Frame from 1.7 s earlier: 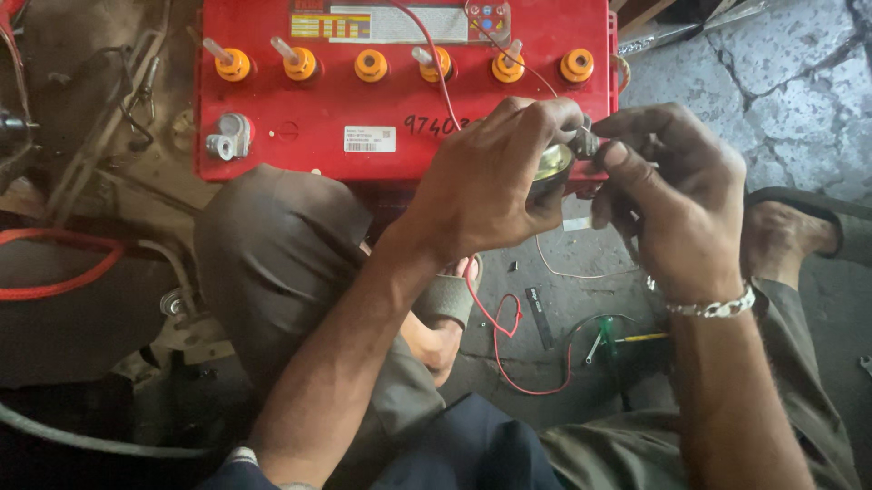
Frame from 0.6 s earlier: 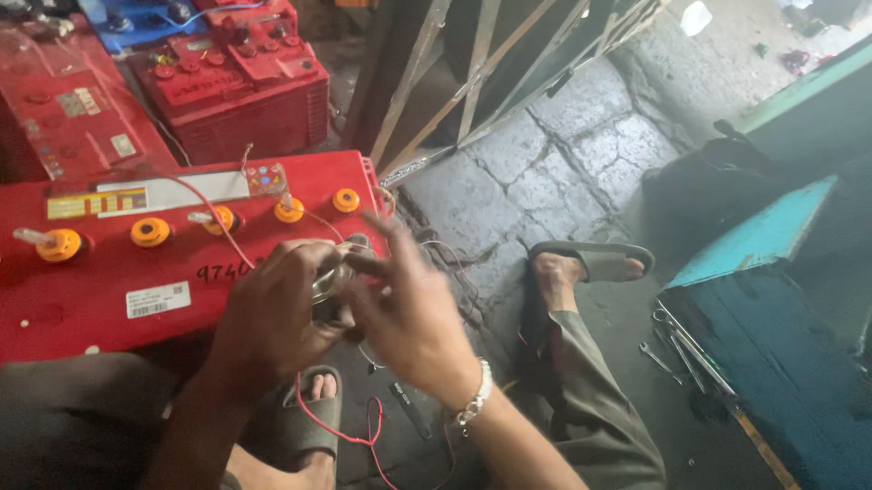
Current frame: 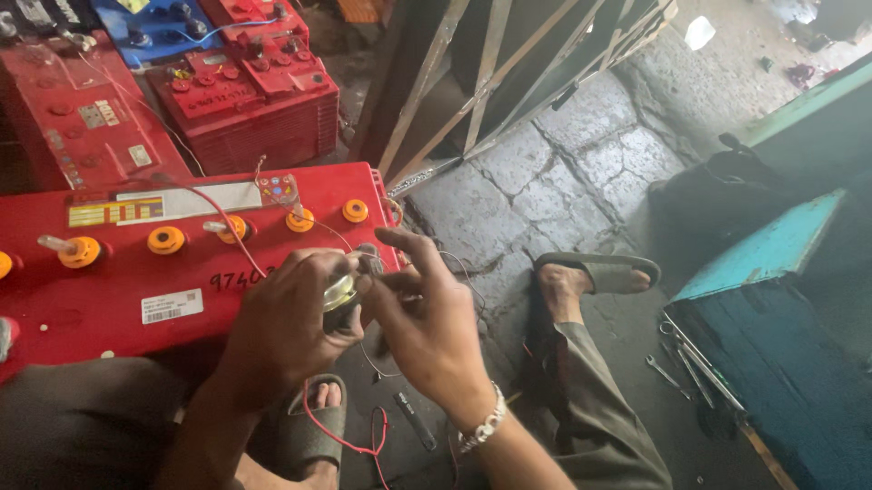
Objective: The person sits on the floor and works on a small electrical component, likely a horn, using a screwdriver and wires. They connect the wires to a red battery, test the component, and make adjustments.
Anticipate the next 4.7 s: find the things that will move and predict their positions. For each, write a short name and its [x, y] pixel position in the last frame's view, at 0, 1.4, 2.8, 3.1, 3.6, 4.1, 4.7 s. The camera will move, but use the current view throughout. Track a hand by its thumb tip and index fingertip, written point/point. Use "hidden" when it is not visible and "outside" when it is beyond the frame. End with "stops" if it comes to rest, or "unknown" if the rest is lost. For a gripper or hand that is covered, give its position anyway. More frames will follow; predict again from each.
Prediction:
black and brass vehicle horn: [339, 295] [324, 276] [282, 276] [281, 268] stops
left hand: [361, 322]/[343, 262] [306, 316]/[334, 243] [262, 284]/[255, 260] [265, 279]/[264, 239] [263, 272]/[267, 232] stops
right hand: [358, 292]/[368, 248] [321, 338]/[370, 228] [366, 479]/[361, 472] [374, 445]/[372, 437] [380, 386]/[371, 377] [383, 372]/[383, 368] [393, 301]/[422, 292]

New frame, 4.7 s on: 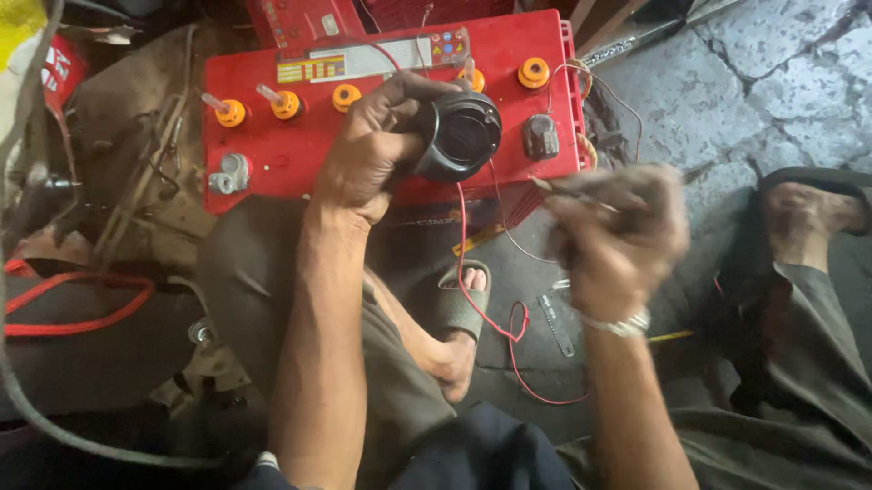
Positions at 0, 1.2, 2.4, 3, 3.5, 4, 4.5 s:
black and brass vehicle horn: [456, 135] [470, 140] [485, 146] [470, 141] [444, 138] [452, 126] [471, 130]
screwdriver with yellow shaft and green handle: [673, 335] [673, 335] [673, 335] [673, 335] [673, 335] [680, 323] [686, 312]
left hand: [434, 148]/[449, 89] [458, 140]/[471, 104] [475, 121]/[457, 125] [469, 141]/[443, 117] [413, 116]/[408, 123] [433, 119]/[417, 110] [455, 140]/[445, 126]
right hand: [574, 202]/[616, 196] [457, 148]/[543, 53] [473, 158]/[511, 120] [460, 131]/[503, 52] [671, 311]/[685, 312] [653, 328]/[667, 328] [683, 304]/[681, 302]

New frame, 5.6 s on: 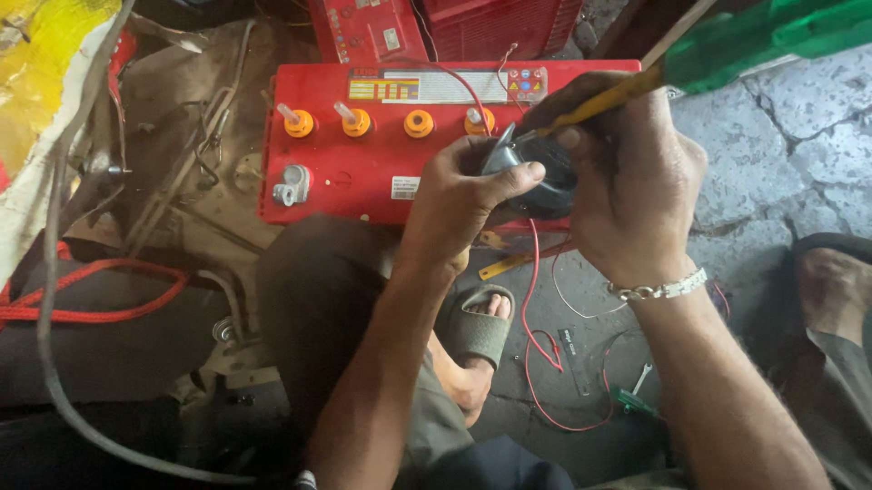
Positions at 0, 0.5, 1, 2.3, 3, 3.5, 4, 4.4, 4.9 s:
black and brass vehicle horn: [534, 170] [533, 172] [529, 166] [523, 178] [528, 188] [520, 180] [528, 183] [535, 184] [541, 181]
screwdriver with yellow shaft and green handle: [643, 82] [632, 67] [522, 98] [526, 79] [495, 87] [505, 85] [523, 101] [551, 82] [562, 110]
right hand: [581, 122]/[583, 89] [574, 122]/[579, 87] [501, 142]/[531, 91] [514, 115]/[522, 89] [512, 124]/[510, 61] [507, 129]/[516, 71] [524, 127]/[517, 109] [539, 132]/[537, 94] [562, 145]/[546, 110]

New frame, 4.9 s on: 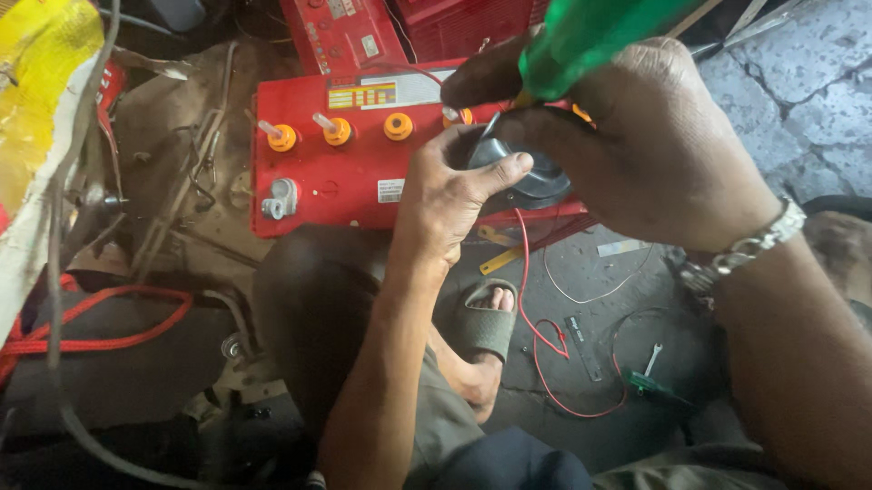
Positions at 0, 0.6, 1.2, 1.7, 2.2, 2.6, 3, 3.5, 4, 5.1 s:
black and brass vehicle horn: [522, 166] [524, 122] [585, 118] [588, 123] [571, 149] [571, 149] [571, 149] [571, 149] [571, 149] [580, 135]
screwdriver with yellow shaft and green handle: [531, 93] [797, 69] outside outside [814, 404] [778, 418] [711, 384] [663, 365] [565, 347] [570, 341]
left hand: [525, 162]/[511, 139] [536, 136]/[503, 99] [586, 147]/[576, 100] [580, 181]/[597, 127] [591, 322]/[612, 309] [501, 373]/[502, 362] [506, 346]/[506, 344] [533, 397]/[534, 392] [583, 151]/[592, 137] [563, 162]/[576, 143]
right hand: [522, 127]/[500, 94] [781, 84]/[798, 71] outside outside [840, 426]/[826, 412] [750, 396]/[750, 389] [694, 404]/[684, 382] [658, 387]/[671, 360] [574, 368]/[570, 337] [576, 360]/[571, 331]

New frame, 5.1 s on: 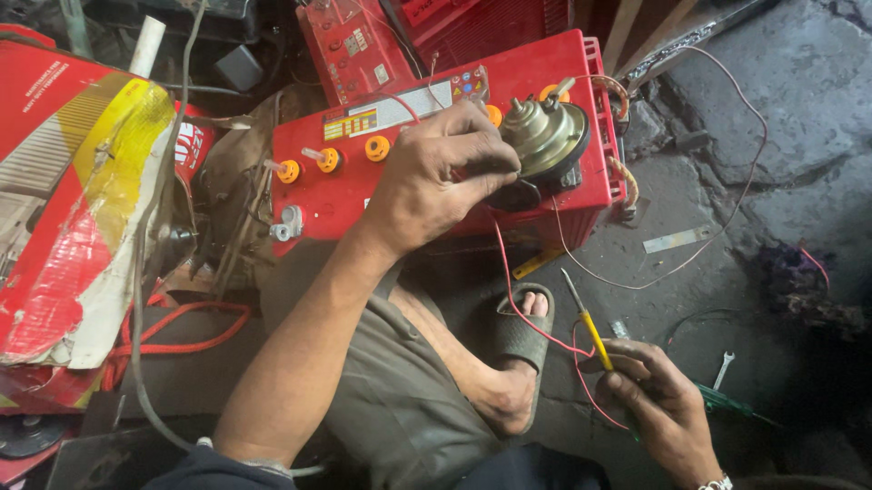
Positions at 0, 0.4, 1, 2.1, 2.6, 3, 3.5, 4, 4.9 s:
black and brass vehicle horn: [540, 146] [547, 147] [550, 145] [490, 155] [488, 170] [502, 174] [517, 180] [515, 187] [520, 191]
screwdriver with yellow shaft and green handle: [605, 359] [607, 362] [613, 366] [580, 293] [510, 322] [516, 328] [533, 335] [529, 318] [532, 309]
left hand: [510, 181]/[513, 161] [514, 187]/[519, 166] [504, 194]/[526, 165] [460, 171]/[452, 144] [453, 189]/[451, 160] [474, 194]/[462, 171] [478, 203]/[471, 186] [480, 210]/[471, 197] [478, 211]/[478, 200]
right hand: [613, 381]/[607, 347] [615, 381]/[607, 348] [621, 385]/[614, 351] [578, 309]/[586, 286] [513, 328]/[502, 309] [516, 333]/[505, 315] [538, 325]/[522, 321] [530, 323]/[532, 318] [521, 317]/[533, 307]

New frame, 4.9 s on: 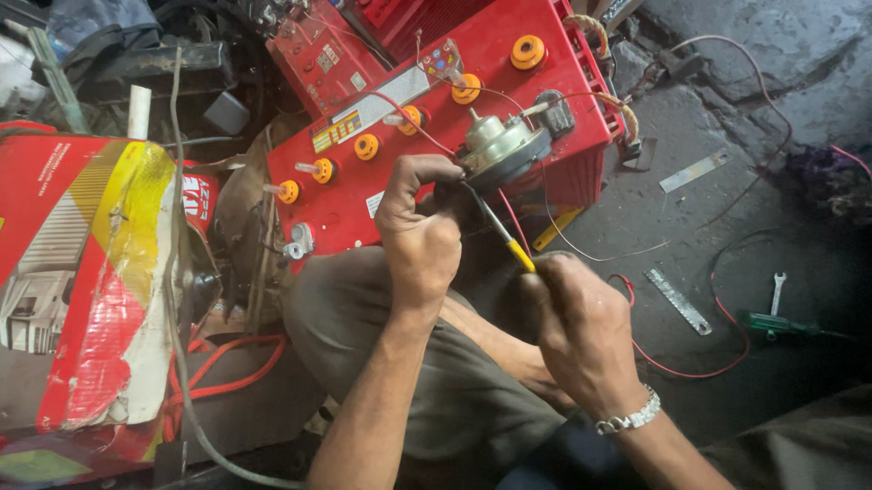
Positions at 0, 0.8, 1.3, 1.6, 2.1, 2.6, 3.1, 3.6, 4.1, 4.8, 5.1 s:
screwdriver with yellow shaft and green handle: [535, 275] [562, 269] [538, 276] [538, 277] [539, 274] stops
left hand: [458, 189]/[453, 178] [461, 198]/[462, 176] [464, 202]/[469, 178] [466, 201]/[469, 179] [468, 204]/[462, 179] [469, 201]/[472, 180] [458, 197]/[461, 173] [482, 198]/[473, 184] [482, 201]/[474, 178] [470, 189]/[470, 176] [469, 188]/[468, 175]
right hand: [526, 285]/[536, 272] [538, 275]/[548, 254] [536, 274]/[518, 278] [523, 277]/[520, 266] [523, 278]/[523, 264] stops

